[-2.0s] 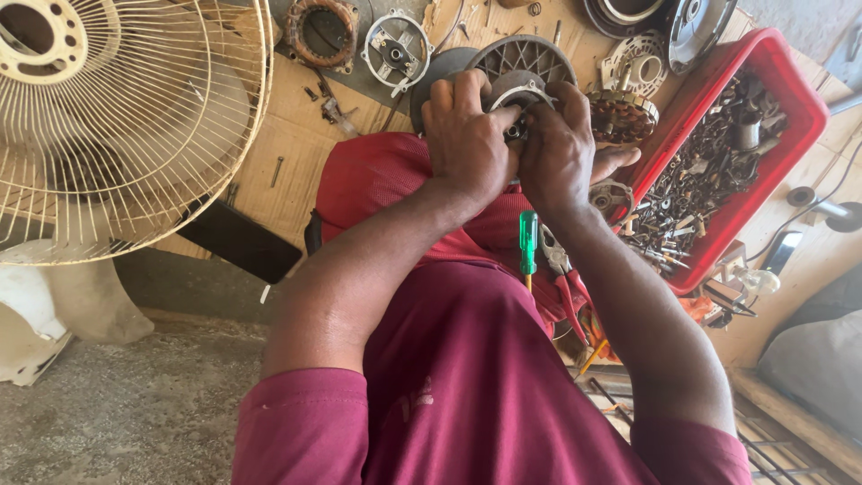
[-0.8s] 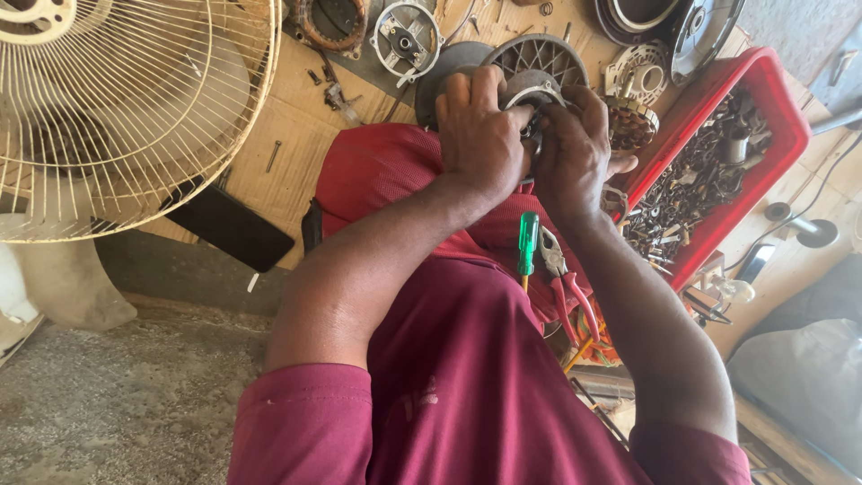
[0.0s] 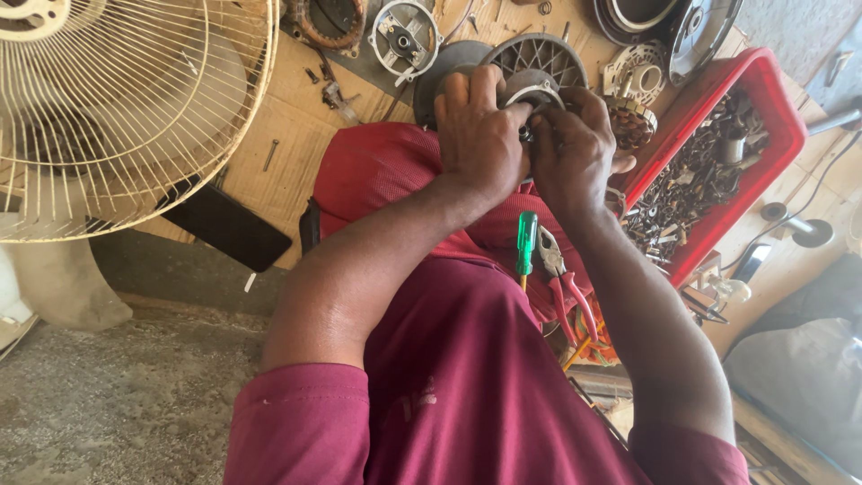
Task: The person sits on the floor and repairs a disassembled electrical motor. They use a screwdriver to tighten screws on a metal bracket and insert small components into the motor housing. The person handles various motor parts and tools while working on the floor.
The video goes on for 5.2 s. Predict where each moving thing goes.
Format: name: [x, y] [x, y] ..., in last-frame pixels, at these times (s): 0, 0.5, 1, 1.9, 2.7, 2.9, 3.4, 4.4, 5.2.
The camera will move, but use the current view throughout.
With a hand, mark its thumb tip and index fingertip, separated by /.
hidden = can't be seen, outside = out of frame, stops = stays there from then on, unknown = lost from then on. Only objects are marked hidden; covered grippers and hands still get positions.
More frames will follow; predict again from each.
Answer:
green-handled screwdriver with yellow shaft: [525, 251] [525, 251] [525, 251] [804, 298] [850, 136] [845, 135] outside outside hidden
round silver motor end bracket: [532, 119] [528, 119] [523, 129] [523, 127] [520, 128] [519, 129] [518, 129] [508, 119] hidden
left hand: [517, 135]/[528, 108] [514, 134]/[527, 110] [522, 148]/[524, 109] [535, 140]/[534, 104] [529, 140]/[532, 118] [527, 140]/[531, 117] [525, 141]/[528, 119] [515, 146]/[512, 125] [520, 152]/[523, 124]
right hand: [540, 120]/[543, 107] [539, 126]/[539, 112] [566, 201]/[575, 188] [797, 274]/[798, 244] [848, 189]/[832, 152] [855, 184]/[839, 146] outside/[858, 136] outside outside

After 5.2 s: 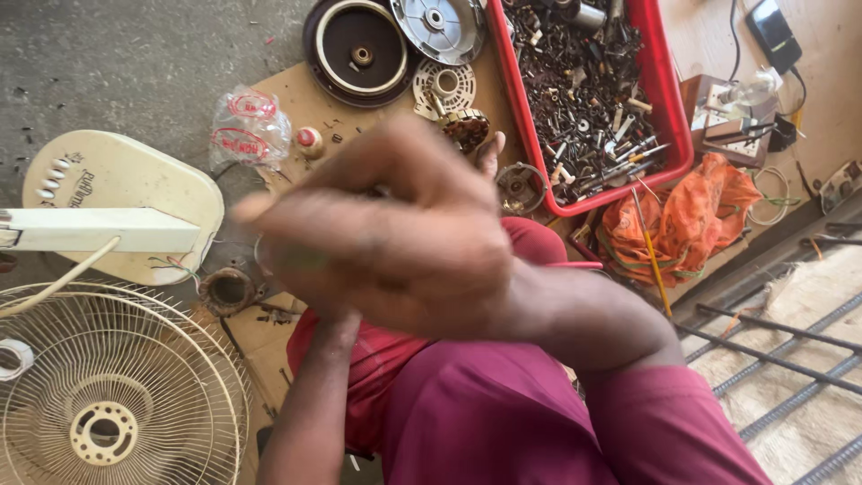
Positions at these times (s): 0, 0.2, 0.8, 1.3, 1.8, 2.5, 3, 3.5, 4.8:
green-handled screwdriver with yellow shaft: hidden hidden [246, 228] [300, 205] [301, 226] [293, 219] [321, 153] [348, 148] [293, 225]
left hand: [362, 239]/[339, 230] [360, 240]/[335, 229] [348, 241]/[315, 234] [350, 236]/[336, 231] [351, 242]/[333, 233] [351, 246]/[331, 240] [354, 231]/[339, 232] [357, 230]/[340, 224] [356, 230]/[331, 223]
right hand: [262, 257]/[241, 203] [258, 261]/[226, 172] [276, 236]/[262, 161] [296, 171]/[280, 100] [348, 163]/[333, 112] [277, 198]/[277, 128] [280, 179]/[255, 99] [279, 134]/[272, 60] [341, 187]/[312, 171]

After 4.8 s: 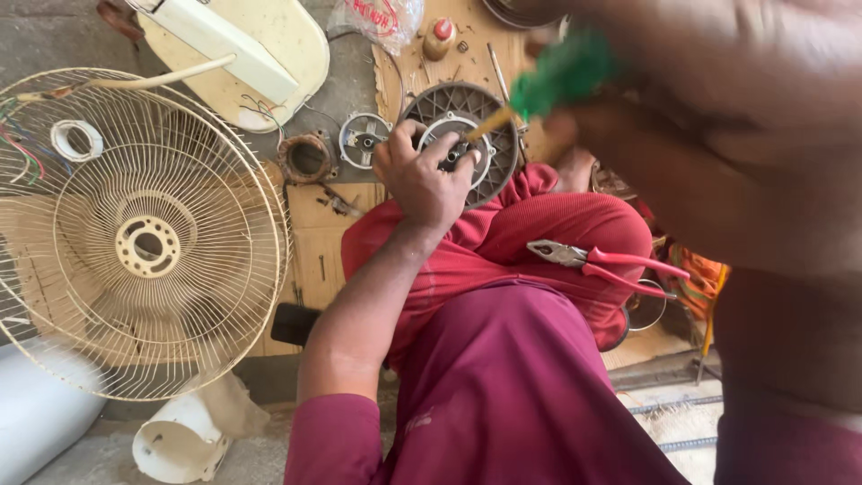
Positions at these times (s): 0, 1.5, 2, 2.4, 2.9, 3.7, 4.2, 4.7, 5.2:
green-handled screwdriver with yellow shaft: [532, 97] [520, 93] [513, 142] [542, 123] [550, 112] [749, 245] [711, 292] [595, 310] [661, 280]
round silver motor end bracket: [454, 151] [443, 160] [449, 172] [453, 171] [456, 148] [437, 156] [358, 156] [381, 150] [419, 161]
left hand: [475, 155]/[456, 137] [460, 166]/[442, 152] [464, 179]/[449, 167] [472, 172]/[455, 159] [469, 153]/[453, 141] [452, 155]/[430, 142] [339, 147]/[369, 124] [376, 134]/[386, 123] [427, 133]/[428, 125]
right hand: [615, 70]/[604, 36] [587, 81]/[578, 49] [593, 102]/[586, 65] [626, 88]/[629, 41] [599, 100]/[606, 46] [696, 254]/[716, 193] [721, 287]/[710, 224] [569, 293]/[549, 245] [495, 253]/[490, 196]

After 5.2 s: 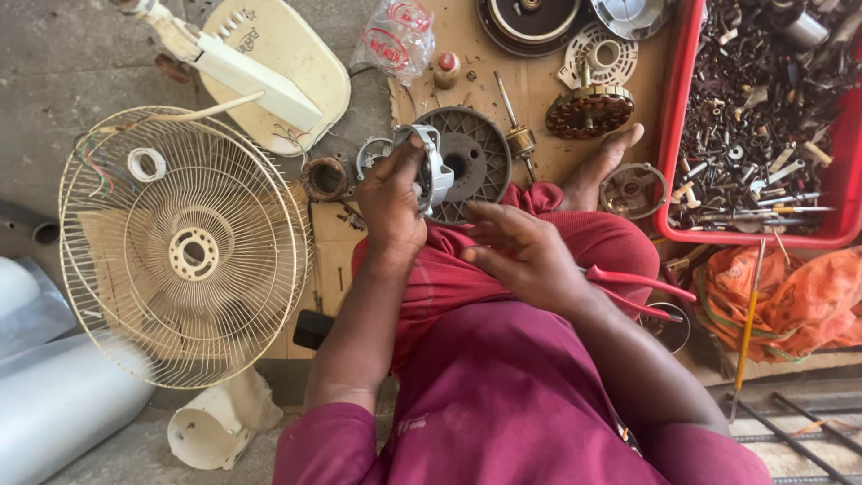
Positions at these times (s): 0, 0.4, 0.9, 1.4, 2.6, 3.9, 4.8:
green-handled screwdriver with yellow shaft: [597, 283] [650, 234] [650, 234] [650, 234] [631, 232] [509, 115] [490, 128]
round silver motor end bracket: [424, 170] [446, 185] [434, 178] [430, 177] [430, 177] [452, 182] [452, 176]
left hand: [415, 144]/[419, 137] [447, 173]/[451, 171] [477, 218]/[467, 191] [432, 212]/[423, 191] [398, 181]/[385, 169] [456, 191]/[451, 170] [455, 179]/[450, 164]
right hand: [472, 256]/[472, 203] [476, 192]/[481, 161] [453, 146]/[451, 129] [531, 228]/[530, 212] [653, 204]/[621, 216] [568, 109]/[555, 81] [587, 84]/[593, 61]

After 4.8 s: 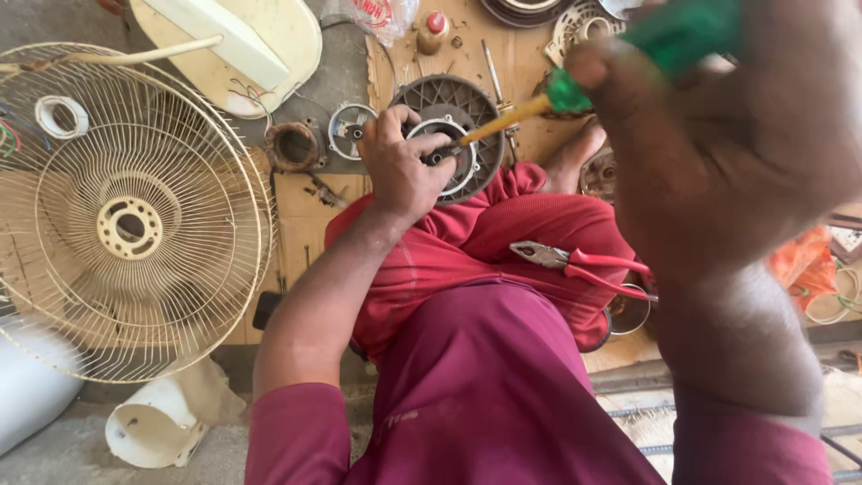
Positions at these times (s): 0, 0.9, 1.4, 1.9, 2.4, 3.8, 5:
green-handled screwdriver with yellow shaft: [572, 92] [566, 65] [581, 127] [506, 122] [526, 123] [527, 117] [517, 99]
round silver motor end bracket: [440, 156] [442, 162] [443, 166] [435, 175] stops
left hand: [451, 159]/[448, 142] [454, 165]/[448, 146] [454, 165]/[448, 149] [444, 173]/[439, 162] [447, 179]/[440, 165] stops
right hand: [664, 51]/[679, 24] [632, 58]/[632, 22] [682, 143]/[686, 58] [572, 106]/[579, 57] [596, 110]/[585, 74] [573, 110]/[576, 90] [595, 89]/[597, 74]

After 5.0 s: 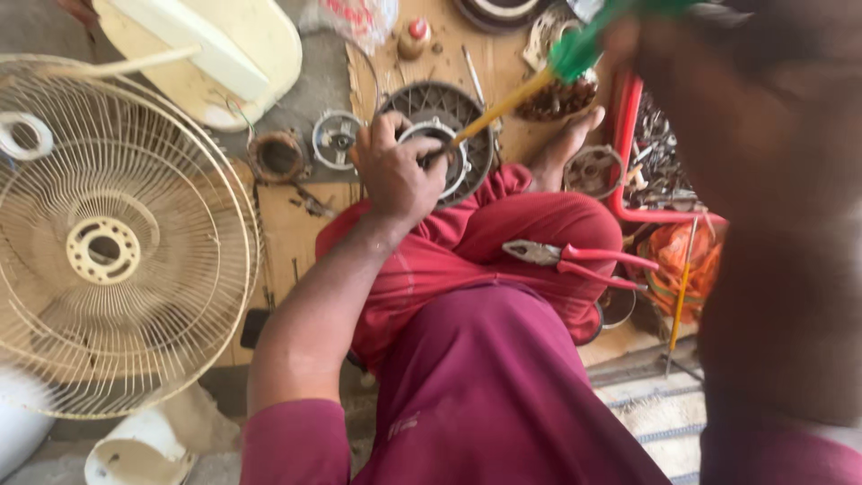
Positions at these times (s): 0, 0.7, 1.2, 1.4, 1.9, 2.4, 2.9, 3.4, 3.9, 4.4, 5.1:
green-handled screwdriver with yellow shaft: [568, 59] [633, 38] [632, 6] [579, 41] [636, 40] [625, 55] [584, 52] [582, 62] [606, 53] [623, 48] [636, 74]
round silver motor end bracket: [431, 159] [438, 136] [438, 130] [436, 137] [441, 134] [444, 152] [433, 154] [430, 164] [436, 135] stops
left hand: [445, 157]/[440, 147] [452, 139]/[441, 125] [448, 136]/[443, 117] [452, 138]/[441, 118] [455, 136]/[445, 116] [439, 126]/[432, 110] [408, 121]/[398, 106] [405, 130]/[395, 116] [404, 111]/[390, 96] [293, 133]/[310, 146] [397, 159]/[342, 109]
right hand: [649, 49]/[651, 30] [711, 43]/[702, 14] [756, 8]/outside [697, 18]/outside [717, 23]/outside [685, 49]/[657, 26] [647, 42]/outside [644, 36]/outside [655, 38]/outside [684, 50]/outside [740, 82]/[720, 33]

